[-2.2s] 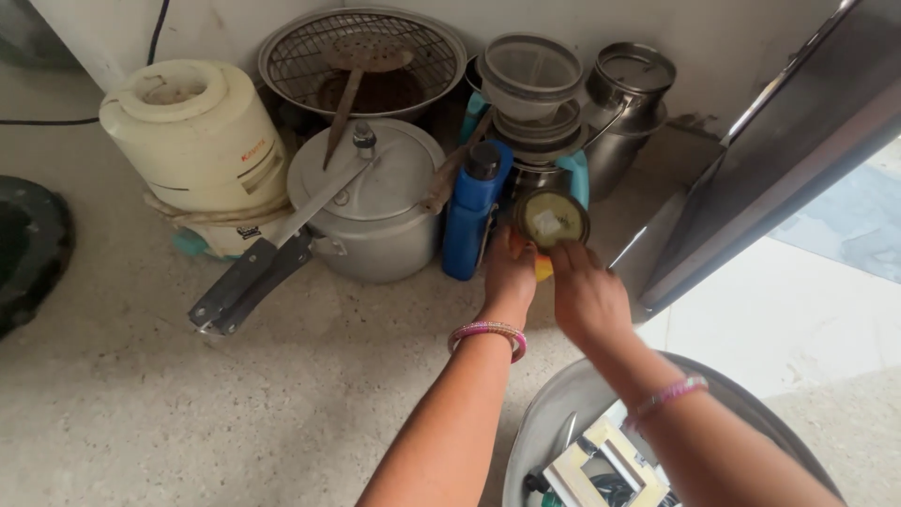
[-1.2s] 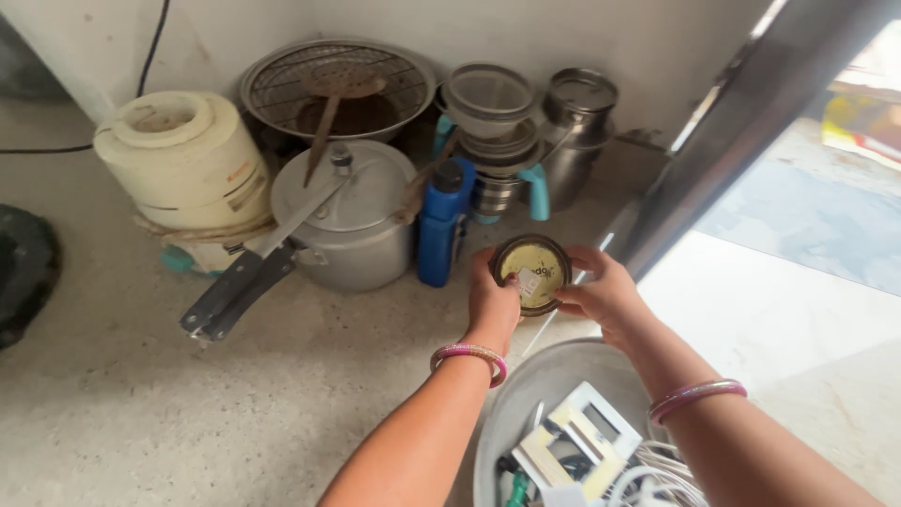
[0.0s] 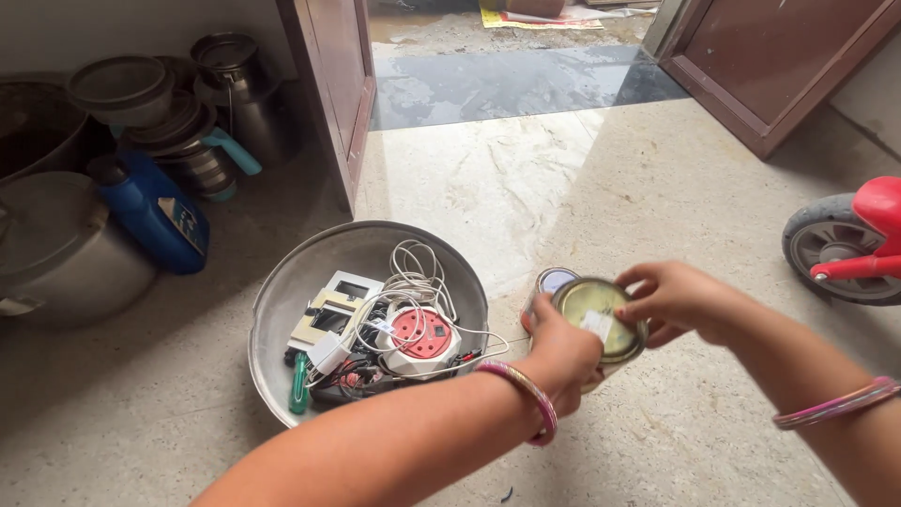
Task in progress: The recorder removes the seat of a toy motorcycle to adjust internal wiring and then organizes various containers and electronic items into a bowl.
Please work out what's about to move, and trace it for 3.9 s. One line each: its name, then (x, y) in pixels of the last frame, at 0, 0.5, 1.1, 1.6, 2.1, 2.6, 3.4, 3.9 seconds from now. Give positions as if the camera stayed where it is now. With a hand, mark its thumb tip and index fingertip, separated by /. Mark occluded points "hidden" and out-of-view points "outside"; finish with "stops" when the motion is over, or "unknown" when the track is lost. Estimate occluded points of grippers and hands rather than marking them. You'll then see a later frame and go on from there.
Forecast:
yellow paint can: (587, 338) (572, 350) (578, 343) (572, 343) (577, 346) (579, 344) (582, 352) (580, 352)
round gold can lid: (598, 318) (579, 339) (586, 334) (580, 332) (586, 336) (599, 332) (593, 341) (588, 344)
left hand: (598, 349)/(553, 294) (589, 366)/(534, 320) (603, 379)/(540, 316) (616, 370)/(542, 303) (617, 375)/(552, 306) (617, 378)/(551, 307) (622, 386)/(555, 308) (622, 386)/(556, 309)
right hand: (616, 311)/(615, 290) (595, 334)/(592, 311) (567, 329)/(572, 298) (554, 313)/(561, 301) (558, 305)/(573, 300) (592, 295)/(602, 295) (567, 302)/(577, 301) (562, 309)/(566, 297)

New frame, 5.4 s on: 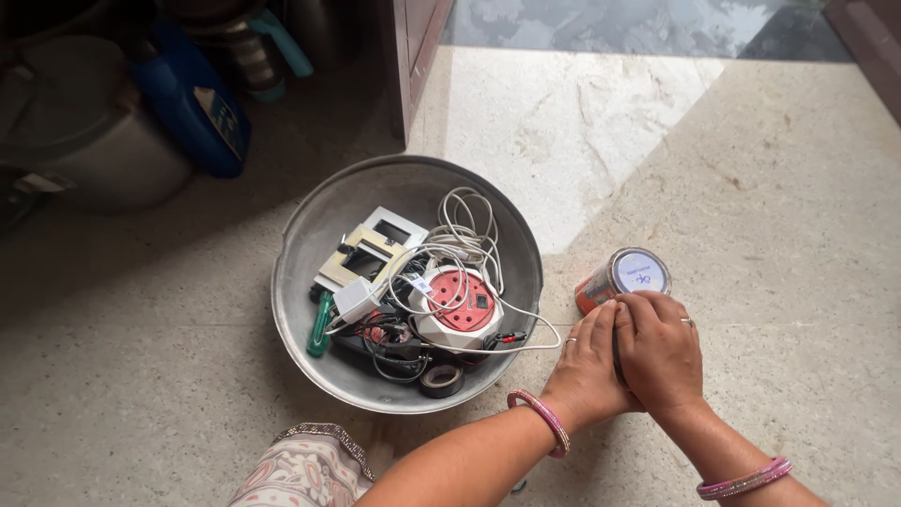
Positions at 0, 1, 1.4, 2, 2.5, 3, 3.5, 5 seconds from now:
round gold can lid: hidden (638, 348) (638, 351) (638, 347) (639, 332) (687, 335) (642, 351) (632, 356)
black tape roll: (442, 379) (442, 379) (442, 379) (467, 369) (488, 360) (624, 330) hidden hidden
left hand: (660, 401)/(607, 300) (527, 285)/(524, 283) (514, 285)/(518, 287) (452, 381)/(453, 377) (482, 383)/(484, 361) (605, 344)/(632, 308) (594, 366)/(610, 357) (606, 347)/(604, 331)
right hand: (620, 310)/(623, 299) (626, 307)/(645, 301) (623, 308)/(641, 302) (620, 305)/(635, 300) (599, 352)/(626, 297) (654, 338)/(682, 293) (607, 371)/(624, 312) (606, 373)/(614, 319)

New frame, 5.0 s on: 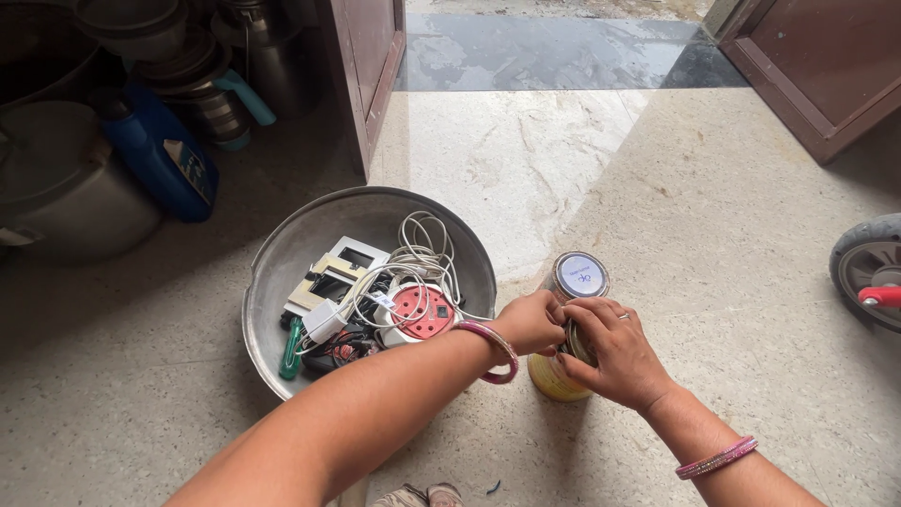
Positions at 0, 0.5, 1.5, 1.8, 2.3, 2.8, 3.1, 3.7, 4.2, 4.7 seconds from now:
round gold can lid: (583, 339) (579, 340) hidden hidden hidden hidden hidden (569, 325) (576, 324) (571, 334)
left hand: (562, 336)/(560, 322) (562, 334)/(562, 320) (480, 286)/(478, 281) (489, 294)/(483, 279) (540, 301)/(539, 282) (559, 314)/(565, 295) (562, 317)/(569, 288) (561, 320)/(565, 284) (560, 316)/(566, 300) (572, 327)/(565, 307)
right hand: (562, 358)/(564, 308) (559, 361)/(561, 301) (494, 321)/(485, 281) (495, 323)/(484, 282) (534, 333)/(532, 299) (554, 342)/(554, 303) (555, 337)/(551, 294) (550, 334)/(548, 292) (559, 330)/(559, 285) (557, 319)/(552, 282)

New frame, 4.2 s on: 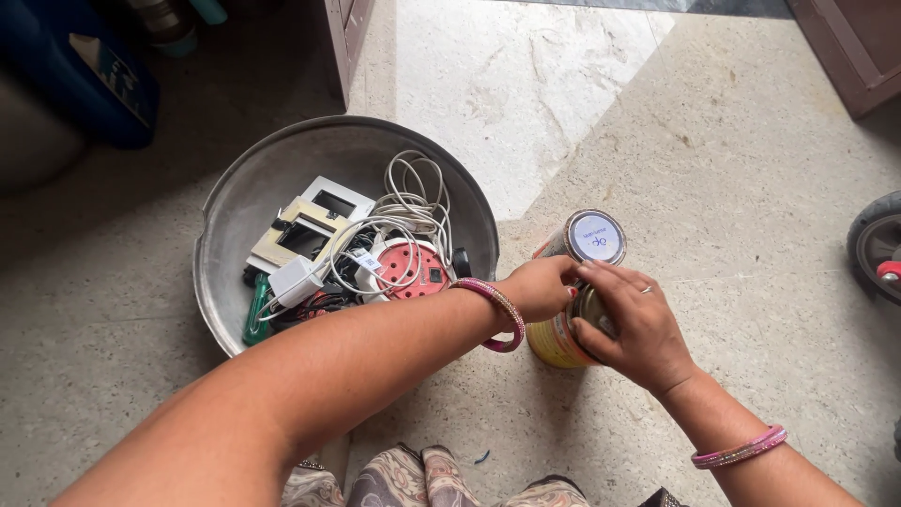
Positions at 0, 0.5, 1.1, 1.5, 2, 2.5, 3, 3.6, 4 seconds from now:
yellow paint can: (566, 338) (566, 338) (566, 338) (566, 338) (589, 348) (601, 343) (593, 344) (625, 343) (619, 340)
round gold can lid: (600, 314) (590, 322) (588, 312) (600, 316) (615, 320) (615, 320) (606, 322) (628, 332) (624, 326)
left hand: (574, 293)/(580, 274) (588, 310)/(580, 283) (579, 309)/(584, 285) (580, 308)/(579, 273) (586, 344)/(576, 274) (596, 311)/(591, 275) (588, 311)/(581, 278) (627, 377)/(575, 272) (637, 387)/(573, 275)
right hand: (578, 318)/(585, 267) (576, 304)/(574, 260) (558, 333)/(572, 258) (555, 333)/(573, 259) (589, 355)/(616, 272) (620, 294)/(629, 269) (609, 299)/(622, 274) (567, 262)/(615, 198) (585, 247)/(619, 185)

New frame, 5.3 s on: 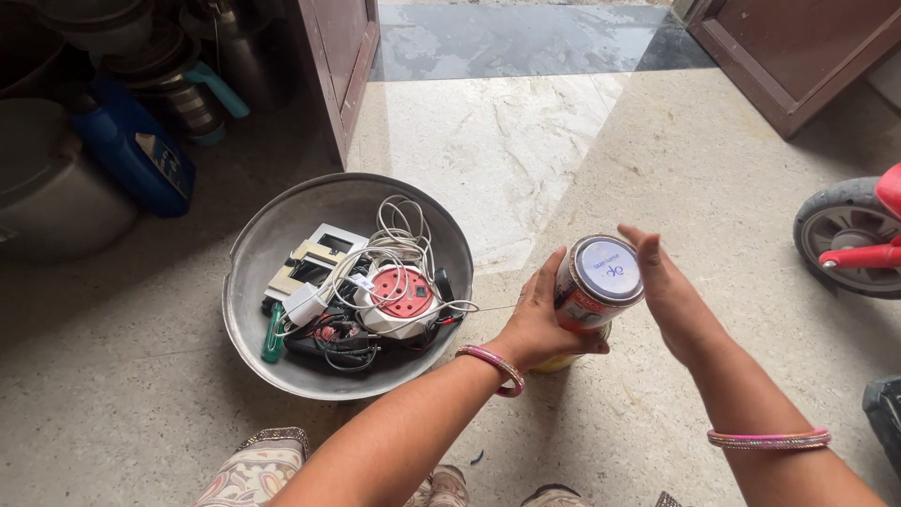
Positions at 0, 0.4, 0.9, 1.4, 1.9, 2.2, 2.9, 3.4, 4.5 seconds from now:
yellow paint can: (562, 351) (562, 351) (567, 333) (578, 347) (586, 317) (540, 243) (284, 189) (217, 196) (247, 189)
orange paint can with white lid: (597, 283) (599, 278) (596, 277) (594, 286) (613, 234) (578, 125) (279, 33) (182, 72) (213, 121)
left hand: (607, 355)/(557, 247) (555, 266)/(547, 238) (547, 259)/(553, 244) (607, 347)/(549, 265) (632, 293)/(565, 220) (594, 198)/(512, 116) (239, 88)/(201, 21) (129, 105)/(107, 55) (116, 106)/(135, 139)
right hand: (654, 241)/(622, 228) (677, 250)/(626, 234) (608, 305)/(599, 275) (567, 363)/(594, 295) (579, 324)/(617, 255) (531, 249)/(574, 160) (235, 191)/(282, 100) (154, 194)/(195, 105) (219, 175)/(232, 125)

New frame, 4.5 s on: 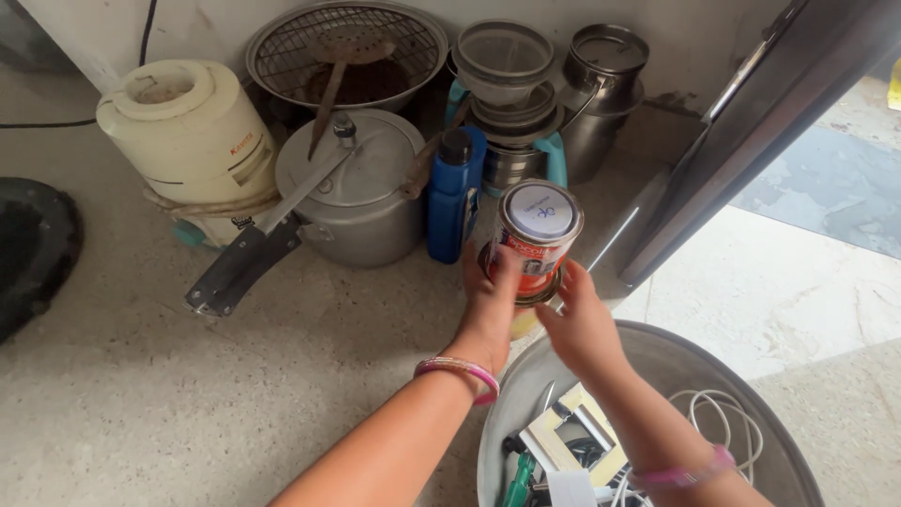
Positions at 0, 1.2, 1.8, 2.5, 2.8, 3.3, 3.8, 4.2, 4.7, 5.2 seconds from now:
yellow paint can: (521, 296) (532, 249) (537, 277) stops
orange paint can with white lid: (534, 237) (542, 197) stops
large metal bowl of electrical items: (645, 458) (645, 458) (645, 458) (645, 458) (645, 458) (611, 486) (622, 495) (625, 501) (626, 502) (587, 473)
left hand: (506, 246)/(475, 243) (519, 221)/(537, 242) (667, 390)/(629, 360) (567, 401)/(531, 379) (564, 408)/(533, 393) (546, 404)/(525, 394) (528, 407)/(522, 404) (523, 392)/(520, 372) (490, 385)/(481, 384) (443, 363)/(436, 365)
right hand: (535, 312)/(563, 262) (640, 248)/(625, 250) (703, 475)/(697, 442) outside/(695, 500) outside outside outside outside outside outside/(705, 504)

